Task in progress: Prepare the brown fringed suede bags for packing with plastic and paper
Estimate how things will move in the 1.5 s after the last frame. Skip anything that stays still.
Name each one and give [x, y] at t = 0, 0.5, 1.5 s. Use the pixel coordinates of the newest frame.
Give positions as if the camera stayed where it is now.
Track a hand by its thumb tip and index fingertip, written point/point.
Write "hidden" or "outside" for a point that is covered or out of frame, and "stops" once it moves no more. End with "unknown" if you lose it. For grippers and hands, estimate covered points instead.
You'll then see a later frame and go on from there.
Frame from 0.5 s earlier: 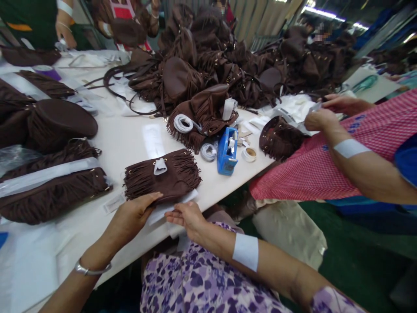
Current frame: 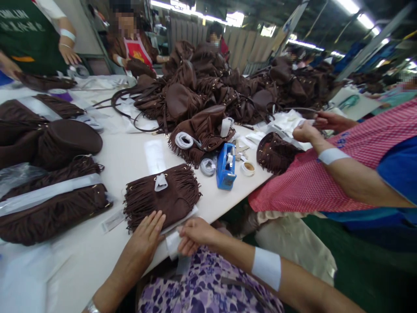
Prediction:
right hand: [180, 228]/[180, 236] [209, 209]/[201, 200] [179, 225]/[165, 210]

